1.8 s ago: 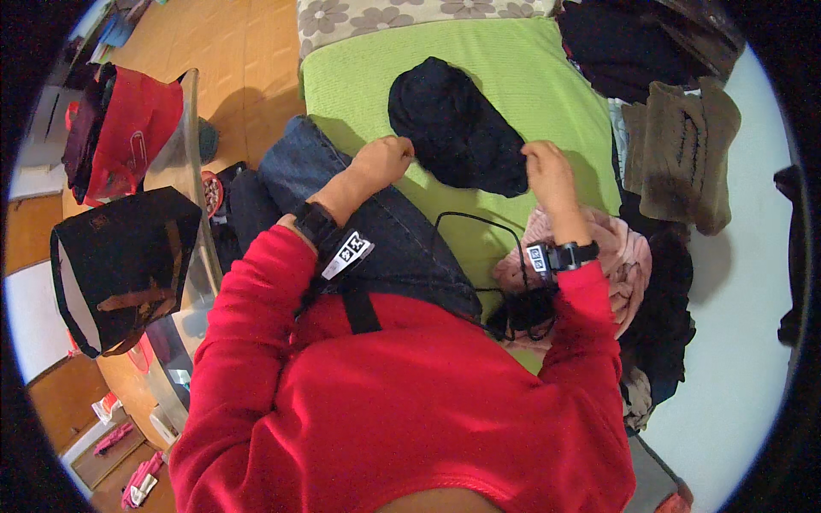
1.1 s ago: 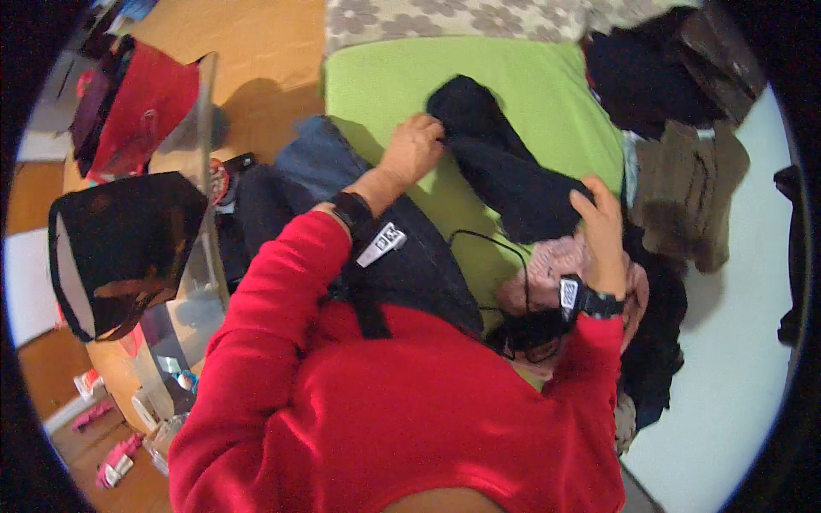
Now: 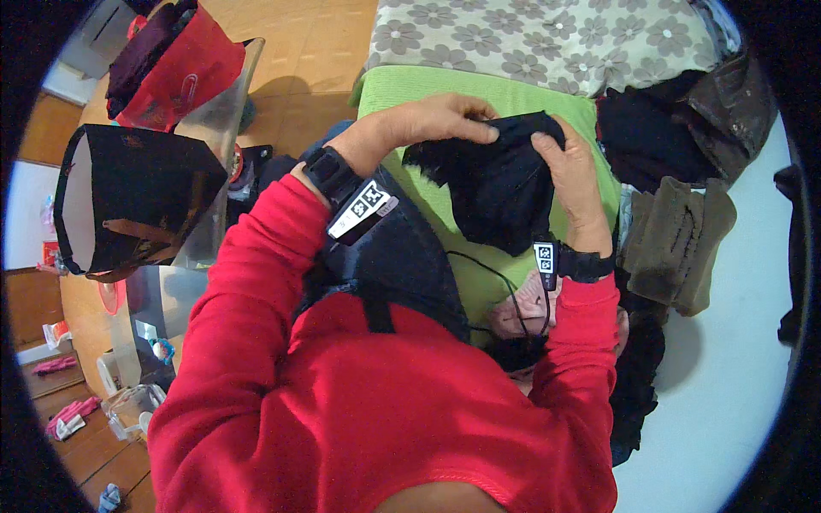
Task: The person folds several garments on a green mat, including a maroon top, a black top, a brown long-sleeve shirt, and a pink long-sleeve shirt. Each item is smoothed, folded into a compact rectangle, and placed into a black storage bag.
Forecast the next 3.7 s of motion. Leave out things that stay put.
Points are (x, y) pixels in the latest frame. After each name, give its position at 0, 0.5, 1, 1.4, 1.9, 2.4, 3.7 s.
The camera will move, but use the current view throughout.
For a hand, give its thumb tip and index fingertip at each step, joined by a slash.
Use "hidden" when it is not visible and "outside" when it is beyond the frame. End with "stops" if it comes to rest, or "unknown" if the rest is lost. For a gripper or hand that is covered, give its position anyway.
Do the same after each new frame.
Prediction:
black shorts: (498, 177) (500, 152) (491, 170) (495, 167) (503, 157) (584, 80) (554, 137)
left hand: (494, 142)/(495, 135) (440, 87)/(454, 96) (446, 153)/(442, 154) (477, 232)/(488, 205) (472, 112)/(479, 102) outside (431, 86)/(441, 69)
right hand: (531, 135)/(525, 129) (580, 119)/(580, 105) (539, 215)/(540, 199) (519, 221)/(522, 209) (556, 191)/(559, 176) (705, 164)/(700, 134) (628, 237)/(629, 221)

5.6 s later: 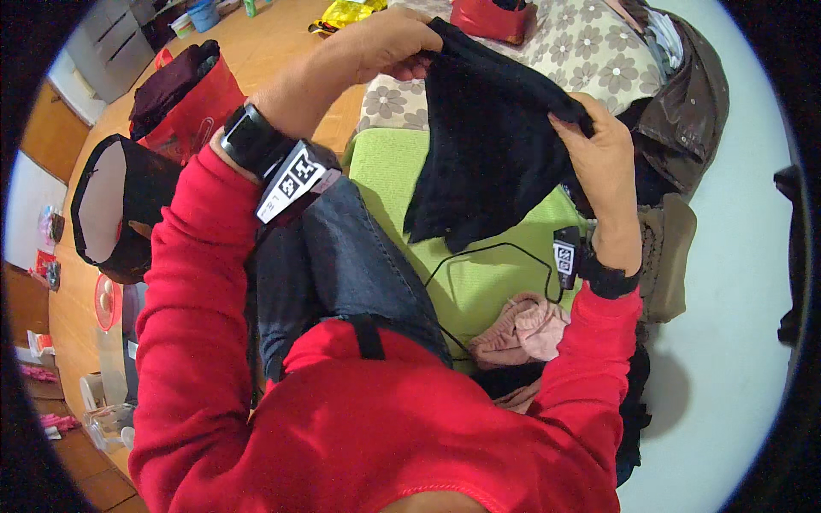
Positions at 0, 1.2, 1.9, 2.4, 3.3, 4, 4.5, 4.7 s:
black shorts: (490, 135) (498, 120) (481, 128) (488, 96) (457, 175) (454, 168) (443, 200) (439, 212)
left hand: (438, 48)/(443, 52) (462, 47)/(462, 35) (459, 43)/(463, 40) (445, 90)/(446, 79) (434, 160)/(430, 151) (434, 210)/(442, 185) (409, 229)/(409, 228) (406, 236)/(406, 233)
right hand: (555, 118)/(560, 106) (566, 101)/(567, 86) (553, 81)/(547, 77) (539, 126)/(533, 109) (496, 176)/(494, 169) (455, 215)/(457, 186) (474, 236)/(470, 233) (468, 241)/(466, 241)

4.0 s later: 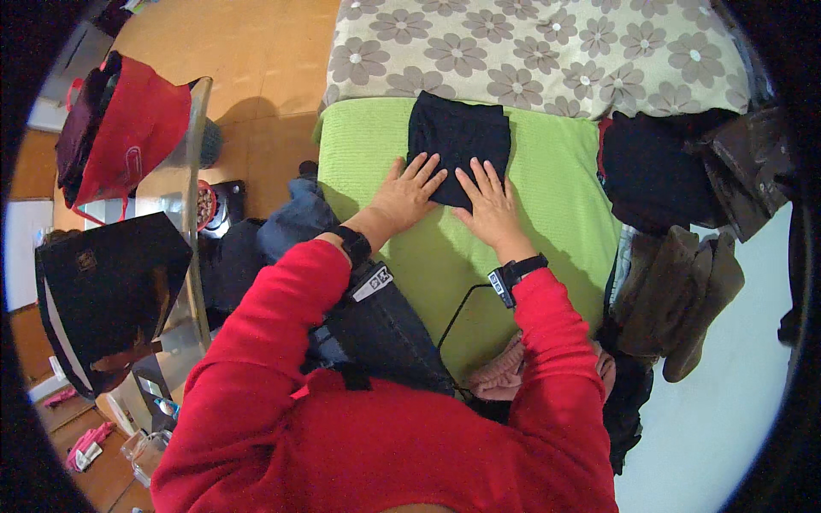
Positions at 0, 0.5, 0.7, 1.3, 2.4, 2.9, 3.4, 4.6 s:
black shorts: (459, 146) (444, 202) (438, 220) (448, 218) (78, 141) (89, 173) (91, 172) hidden
left hand: (432, 204)/(443, 170) (399, 243)/(400, 240) (397, 252)/(396, 246) (413, 194)/(411, 179) (200, 192)/(197, 182) (135, 172)/(120, 189) (130, 180)/(96, 196) (283, 115)/(293, 86)
right hand: (459, 210)/(463, 171) (483, 251)/(479, 247) (475, 261)/(473, 258) (477, 212)/(478, 183) (77, 132)/(78, 128) (98, 170)/(81, 175) (111, 166)/(91, 176) (454, 373)/(474, 357)

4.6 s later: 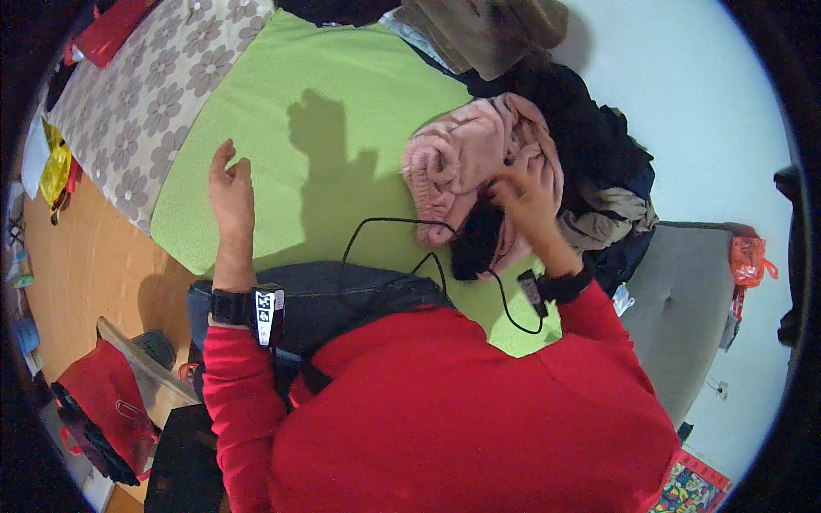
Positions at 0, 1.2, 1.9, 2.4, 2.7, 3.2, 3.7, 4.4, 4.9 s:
brown long-sleeve shirt: (605, 218) (603, 239) (589, 203) (458, 163) (374, 186) (349, 137) (305, 194) (333, 146) (348, 164)
left hand: (242, 161)/(228, 141) (284, 168)/(279, 149) (400, 218)/(403, 189) (198, 158)/(211, 140) (154, 180)/(160, 160) (113, 236)/(116, 224) (186, 234)/(191, 220) (125, 300)/(123, 286) (187, 260)/(197, 258)
right hand: (498, 191)/(498, 173) (608, 220)/(617, 201) (297, 228)/(307, 205) (480, 177)/(477, 149) (437, 201)/(435, 174) (466, 77)/(452, 78) (314, 155)/(322, 143) (600, 34)/(584, 29) (464, 156)/(449, 135)

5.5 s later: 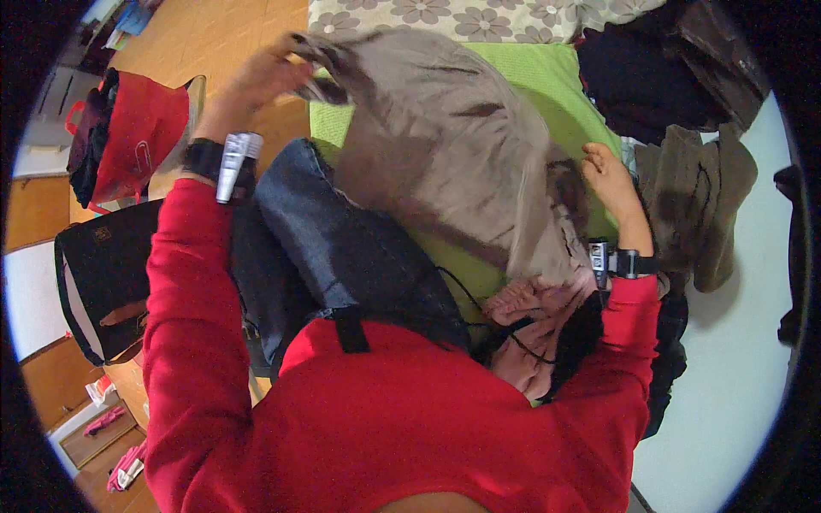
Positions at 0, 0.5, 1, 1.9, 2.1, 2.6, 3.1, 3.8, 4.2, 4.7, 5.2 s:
brown long-sleeve shirt: (449, 151) (452, 170) (472, 158) (471, 61) (471, 58) (460, 87) (468, 118) (458, 94) (455, 80) (472, 112) (465, 106)
left hand: (287, 47)/(303, 48) (420, 107)/(421, 76) (406, 103)/(405, 91) (416, 108)/(414, 122) (425, 86)/(425, 105) (359, 134)/(350, 142) (351, 147)/(333, 150) (244, 44)/(257, 46) outside/(314, 6) (431, 180)/(428, 175) (391, 81)/(392, 91)
right hand: (584, 166)/(582, 148) (522, 184)/(541, 157) (585, 142)/(572, 132) (550, 146)/(556, 161) (532, 135)/(541, 138) (558, 185)/(566, 185) (580, 209)/(587, 216) (709, 147)/(697, 139) (705, 96)/(685, 83) (518, 153)/(527, 155) (446, 88)/(447, 92)

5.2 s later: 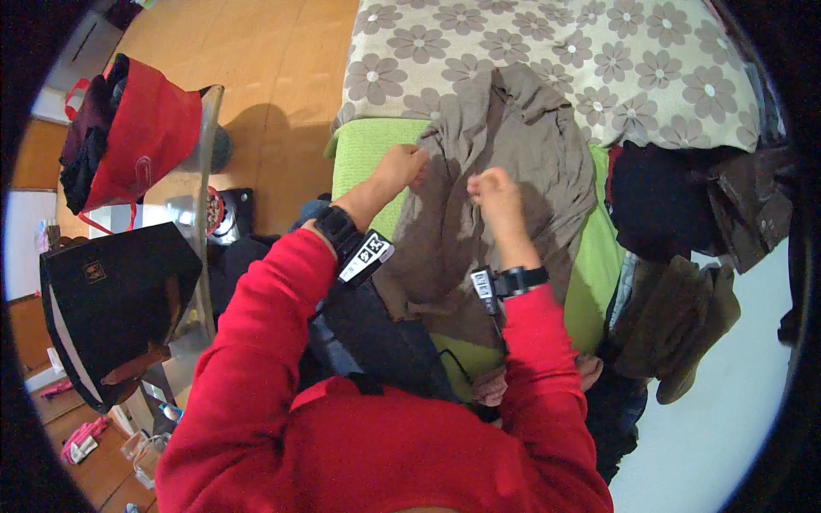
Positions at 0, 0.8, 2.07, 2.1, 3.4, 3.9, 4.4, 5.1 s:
brown long-sleeve shirt: (494, 199) (493, 221) (496, 279) (496, 279) (470, 219) (488, 235) (491, 216) (473, 239)
left hand: (426, 154)/(423, 163) (389, 279)/(378, 267) (445, 242)/(439, 221) (455, 235)/(453, 212) (402, 143)/(407, 138) (415, 218)/(433, 209) (381, 159)/(376, 155) (413, 310)/(410, 303)
right hand: (482, 180)/(481, 184) (521, 308)/(535, 301) (569, 267)/(571, 248) (563, 252)/(565, 231) (495, 79)/(495, 66) (461, 302)/(467, 281) (547, 245)/(546, 238) (448, 341)/(438, 323)

